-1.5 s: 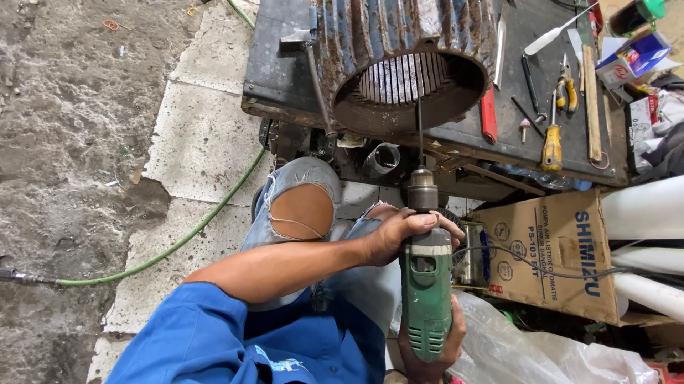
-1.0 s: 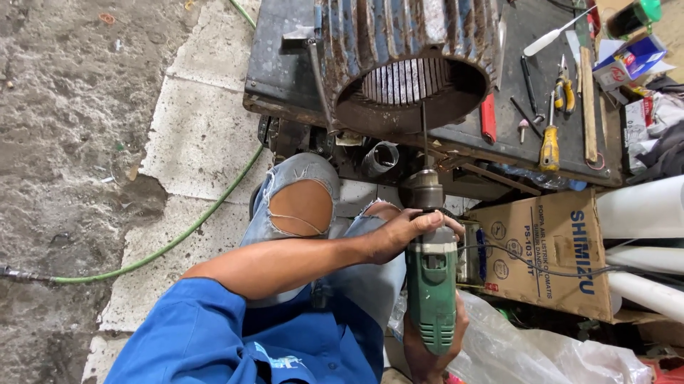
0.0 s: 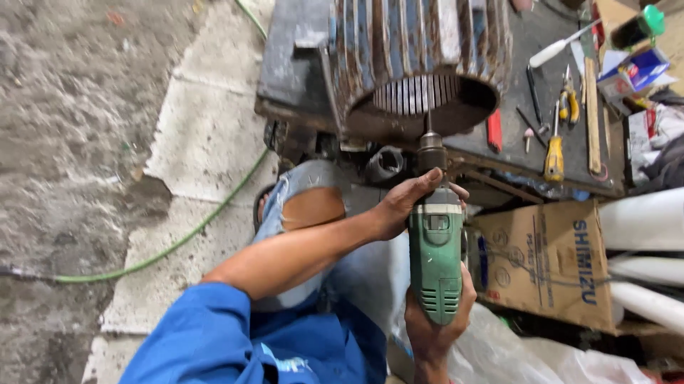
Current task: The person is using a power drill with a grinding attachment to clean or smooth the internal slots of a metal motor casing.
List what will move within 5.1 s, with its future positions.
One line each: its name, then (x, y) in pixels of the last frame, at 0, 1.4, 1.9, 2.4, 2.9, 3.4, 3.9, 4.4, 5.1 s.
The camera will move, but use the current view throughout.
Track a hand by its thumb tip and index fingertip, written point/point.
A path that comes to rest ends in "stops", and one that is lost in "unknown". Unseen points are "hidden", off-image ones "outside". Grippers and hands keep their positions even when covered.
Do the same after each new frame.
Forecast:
green power drill: (436, 235) (449, 297) (440, 273) (447, 234) (442, 255) (444, 243) (457, 238) (443, 242) (444, 290)
left hand: (439, 176)/(464, 199) (460, 272)/(469, 256) (456, 246)/(464, 237) (455, 195)/(464, 193) (448, 204)/(464, 208) (454, 196)/(450, 204) (466, 200)/(461, 207) (456, 195)/(449, 204) (459, 255)/(461, 247)
right hand: (414, 281)/(465, 267) (411, 334)/(448, 316) (404, 309)/(456, 309) (410, 277)/(458, 270) (410, 295)/(456, 283) (409, 289)/(444, 282) (412, 288)/(425, 277) (404, 287)/(413, 278) (404, 330)/(463, 329)

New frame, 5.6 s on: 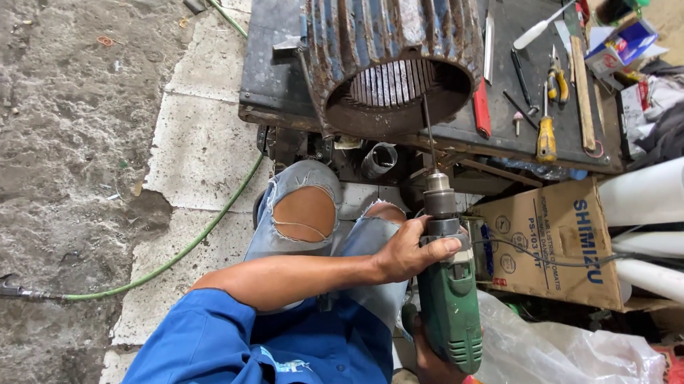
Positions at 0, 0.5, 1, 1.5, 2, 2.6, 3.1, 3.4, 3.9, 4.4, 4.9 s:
green power drill: (449, 281) (455, 238) (444, 222) (439, 224) (437, 217) (446, 213) (460, 265) (473, 276) (453, 260) (452, 263) (442, 273)
left hand: (455, 242)/(460, 232) (454, 194)/(454, 201) (441, 175)/(448, 182) (443, 178)/(446, 184) (441, 169)/(439, 183) (446, 165)/(450, 181) (460, 212)/(462, 220) (471, 227)/(467, 229) (458, 219)/(457, 217) (455, 224)/(455, 224) (445, 233)/(461, 222)
right hand: (415, 322)/(475, 319) (425, 288)/(459, 270) (417, 276)/(456, 259) (404, 276)/(425, 261) (404, 272)/(425, 260) (411, 274)/(425, 262) (425, 320)/(430, 302) (439, 324)/(446, 309) (417, 304)/(426, 287) (417, 310)/(431, 296) (413, 316)/(459, 302)

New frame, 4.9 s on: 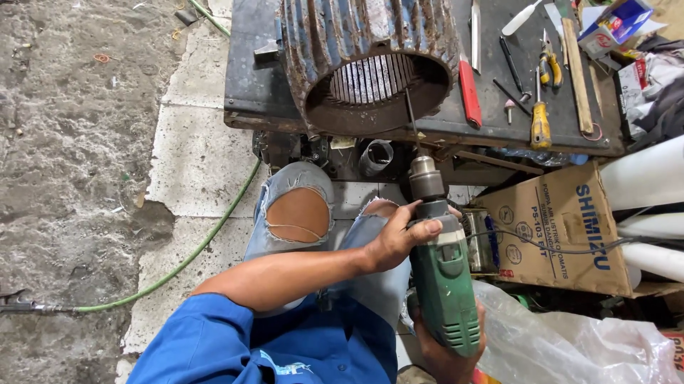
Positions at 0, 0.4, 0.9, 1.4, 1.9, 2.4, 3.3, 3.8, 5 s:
green power drill: (441, 265) (450, 238) (485, 268) (507, 258) (504, 247) (496, 238) (482, 254) (482, 226) (480, 225)
left hand: (440, 224)/(458, 213) (442, 195)/(456, 191) (488, 224)/(479, 219) (501, 209)/(492, 210) (498, 197)/(492, 198) (488, 188)/(481, 194) (480, 211)/(470, 209) (468, 177)/(467, 183) (471, 181)/(466, 183)
right hand: (415, 310)/(461, 294) (426, 295)/(466, 273) (455, 321)/(462, 300) (485, 319)/(486, 296) (482, 307)/(487, 286) (475, 297)/(480, 275) (455, 304)/(464, 284) (457, 285)/(464, 268) (457, 281)/(465, 265)

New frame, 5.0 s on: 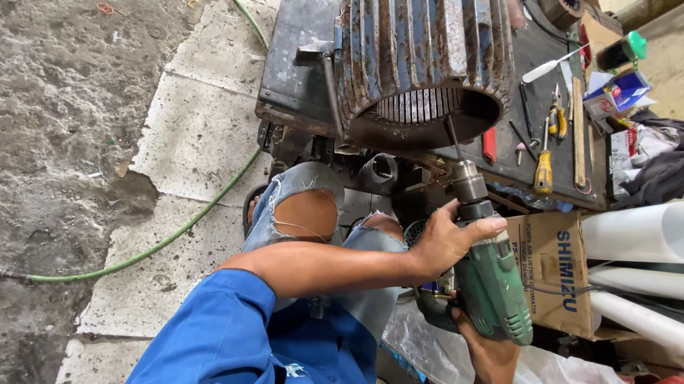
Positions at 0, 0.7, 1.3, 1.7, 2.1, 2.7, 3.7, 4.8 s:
green power drill: (489, 261) (465, 267) (436, 280) (432, 273) (434, 274) (450, 274) (471, 275) (463, 248)
left hand: (500, 223)/(488, 221) (478, 227)/(474, 222) (455, 239)/(460, 245) (455, 231)/(457, 235) (457, 231)/(458, 236) (470, 228)/(472, 236) (484, 218)/(486, 229) (471, 177)/(476, 201)
right hand: (453, 309)/(461, 295) (428, 309)/(477, 288) (404, 308)/(446, 302) (401, 292)/(439, 289) (404, 292)/(439, 288) (423, 297)/(458, 290) (439, 306)/(489, 294) (430, 292)/(485, 283)

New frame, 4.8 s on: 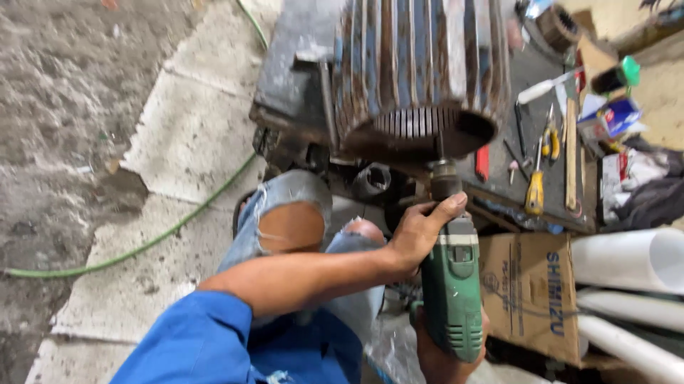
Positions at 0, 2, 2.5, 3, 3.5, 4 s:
green power drill: (451, 267) (443, 283) (445, 290) (454, 297) (452, 281) (445, 238)
left hand: (461, 196)/(465, 220) (469, 216)/(466, 233) (469, 227)/(464, 243) (468, 238)/(464, 251) (465, 222)/(466, 237) (466, 187)/(461, 202)

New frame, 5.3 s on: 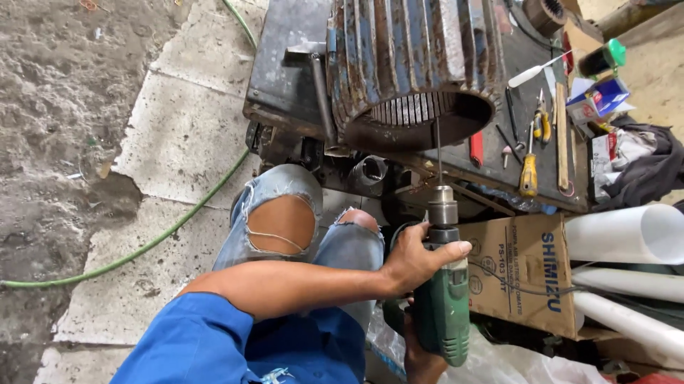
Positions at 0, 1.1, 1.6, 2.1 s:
green power drill: (444, 286) (491, 332) (526, 235) (520, 147)
left hand: (466, 245)/(452, 246) (492, 291)/(491, 272) (433, 178)/(438, 125) (404, 170)/(418, 124)

